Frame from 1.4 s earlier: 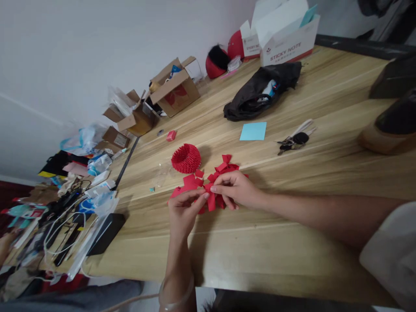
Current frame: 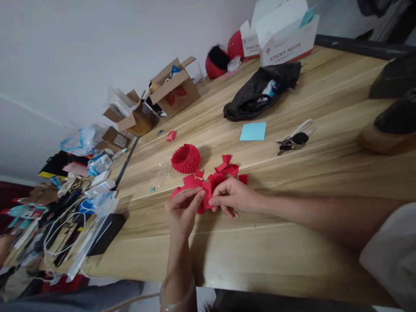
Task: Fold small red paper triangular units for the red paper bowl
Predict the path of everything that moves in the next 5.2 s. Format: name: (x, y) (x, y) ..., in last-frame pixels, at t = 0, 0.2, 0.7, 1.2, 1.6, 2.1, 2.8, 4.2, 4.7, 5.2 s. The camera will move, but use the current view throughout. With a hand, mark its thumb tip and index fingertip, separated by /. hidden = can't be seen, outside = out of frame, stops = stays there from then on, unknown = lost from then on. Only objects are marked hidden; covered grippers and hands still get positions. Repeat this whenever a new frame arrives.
small folded red paper unit: (206, 195) (206, 195) (208, 192) (208, 194) (207, 193) (208, 192) (208, 193) (209, 187) hidden hidden
left hand: (204, 193)/(203, 190) (203, 193)/(201, 189) (203, 193)/(201, 191) (205, 194)/(204, 193) (206, 196)/(206, 190) (207, 195)/(208, 191) (204, 196)/(206, 193) (186, 188)/(188, 187) (183, 199)/(183, 190) (175, 192)/(174, 187)
right hand: (204, 203)/(215, 209) (205, 204)/(215, 210) (210, 189)/(214, 190) (206, 198)/(208, 195) (207, 192)/(208, 191) (208, 192)/(210, 192) (208, 191)/(211, 193) (211, 187)/(218, 189) (209, 188)/(223, 187) (211, 186)/(223, 187)

